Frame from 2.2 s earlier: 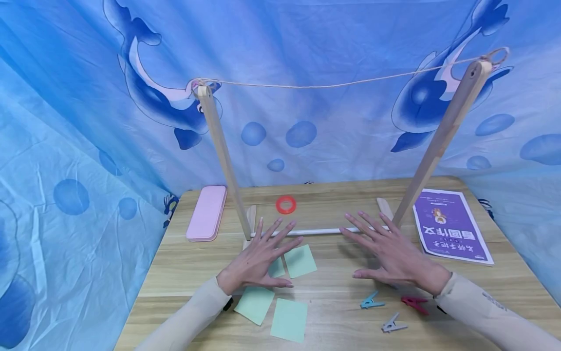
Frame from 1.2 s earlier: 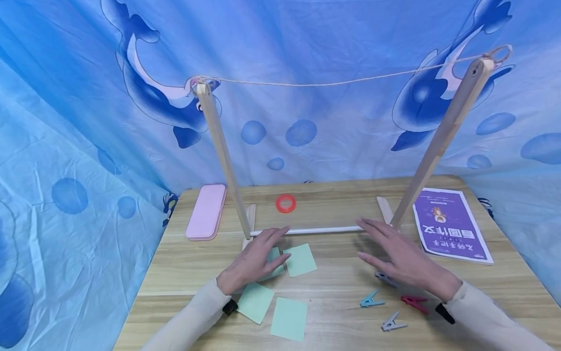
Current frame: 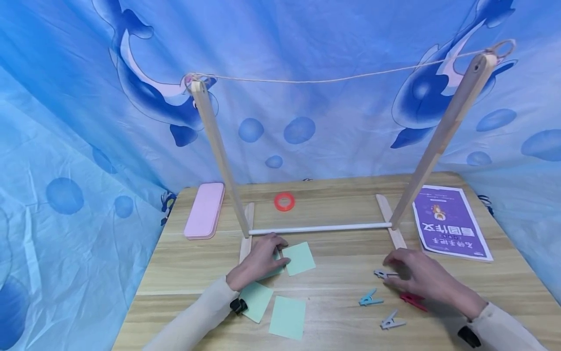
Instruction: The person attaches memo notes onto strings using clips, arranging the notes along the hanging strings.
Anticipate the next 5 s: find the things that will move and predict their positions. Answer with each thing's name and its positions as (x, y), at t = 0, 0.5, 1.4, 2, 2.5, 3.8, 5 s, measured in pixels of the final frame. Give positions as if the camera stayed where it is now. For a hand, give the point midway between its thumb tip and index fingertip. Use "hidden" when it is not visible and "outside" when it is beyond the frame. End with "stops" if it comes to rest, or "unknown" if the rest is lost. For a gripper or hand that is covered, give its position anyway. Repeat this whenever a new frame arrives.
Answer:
green memo note: (299, 258) (299, 258) (300, 264) (300, 264) (301, 251) (293, 232) (285, 198)
gray clip: (385, 275) (385, 275) (385, 275) (384, 275) (383, 272) (366, 240) (335, 193)
left hand: (283, 255) (284, 256) (285, 255) (284, 255) (282, 253) (279, 234) (266, 208)
right hand: (381, 275) (383, 281) (382, 282) (382, 282) (378, 276) (364, 242) (333, 195)

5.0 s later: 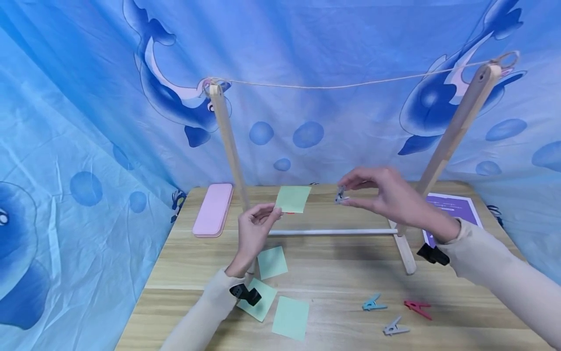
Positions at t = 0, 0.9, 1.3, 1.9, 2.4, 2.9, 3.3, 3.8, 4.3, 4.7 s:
green memo note: (293, 199) (286, 165) (285, 152) (275, 129) (271, 114) (264, 105) (260, 102) (259, 108) (261, 112) (260, 121)
gray clip: (341, 195) (315, 143) (302, 118) (285, 76) (268, 58) (254, 62) (253, 71) (255, 80) (255, 82) (260, 93)
left hand: (274, 208) (268, 179) (269, 167) (263, 148) (259, 136) (252, 128) (246, 124) (241, 121) (240, 121) (245, 125)
right hand: (339, 197) (312, 139) (299, 111) (284, 65) (260, 38) (242, 44) (238, 55) (236, 67) (238, 70) (248, 67)

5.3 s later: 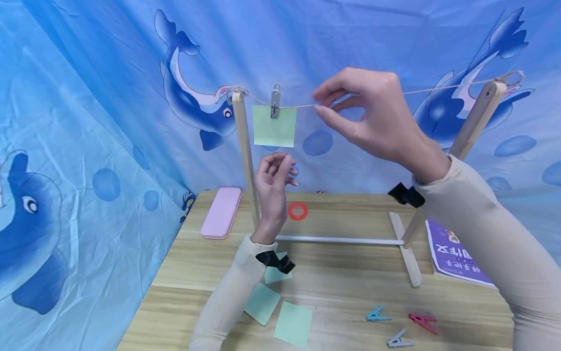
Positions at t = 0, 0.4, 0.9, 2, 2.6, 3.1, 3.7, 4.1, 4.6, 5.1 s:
turquoise clip: (378, 315) (378, 315) (378, 315) (378, 315) (378, 315) (378, 315) (376, 313) (375, 311) (373, 304) (375, 305)
left hand: (281, 157) (291, 178) (298, 206) (278, 244) (271, 259) (270, 263) (271, 263) (271, 264) stops
right hand: (312, 102) (335, 155) (355, 202) (373, 253) (374, 281) (368, 295) (370, 302) (369, 308) (369, 306) (376, 309)

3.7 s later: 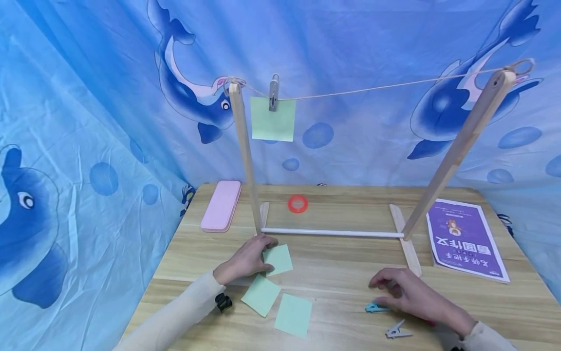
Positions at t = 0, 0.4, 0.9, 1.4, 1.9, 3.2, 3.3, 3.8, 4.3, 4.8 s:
green memo note: (278, 259) (279, 260) (280, 260) (281, 263) (279, 258) (291, 244) (292, 242) (296, 225) (296, 216) (297, 209)
turquoise clip: (376, 308) (375, 306) (374, 299) (376, 300) (373, 293) (374, 272) (373, 270) (367, 260) (363, 247) (360, 216)
left hand: (271, 258) (270, 259) (271, 261) (272, 262) (271, 259) (274, 245) (275, 244) (278, 233) (276, 225) (277, 216)
right hand: (370, 297) (369, 302) (369, 301) (376, 303) (375, 298) (370, 270) (369, 268) (360, 259) (357, 250) (355, 221)

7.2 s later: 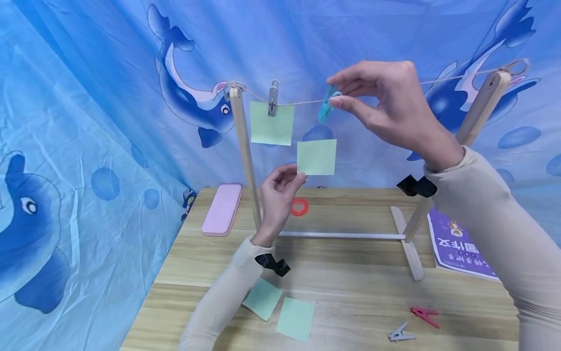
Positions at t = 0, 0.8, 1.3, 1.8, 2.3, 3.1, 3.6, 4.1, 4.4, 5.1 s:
green memo note: (316, 157) (317, 137) (316, 130) stops
turquoise clip: (327, 103) (317, 88) (315, 99) stops
left hand: (297, 171) (299, 154) (297, 149) (297, 143) (295, 140) (293, 146) (294, 164) (289, 183) (292, 200) (289, 230)
right hand: (328, 91) (314, 74) (308, 84) (309, 90) (307, 90) (329, 85) (350, 126) (370, 163) (376, 179) (385, 217)

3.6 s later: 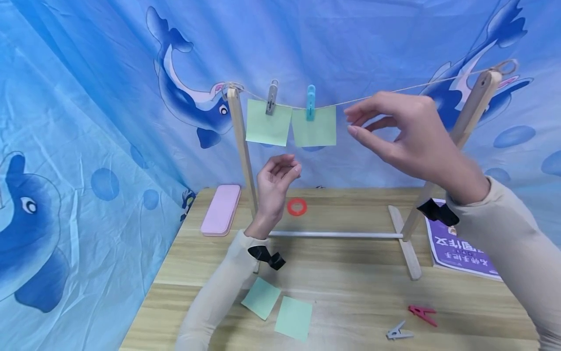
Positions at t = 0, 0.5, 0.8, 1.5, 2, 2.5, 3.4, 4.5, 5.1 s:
left hand: (292, 163) (287, 182) (291, 199) (287, 229) (285, 242) (282, 254) (270, 275) (266, 292) (264, 295)
right hand: (346, 125) (366, 162) (373, 177) (382, 215) (393, 236) (400, 256) (411, 295) (421, 319) (425, 319)

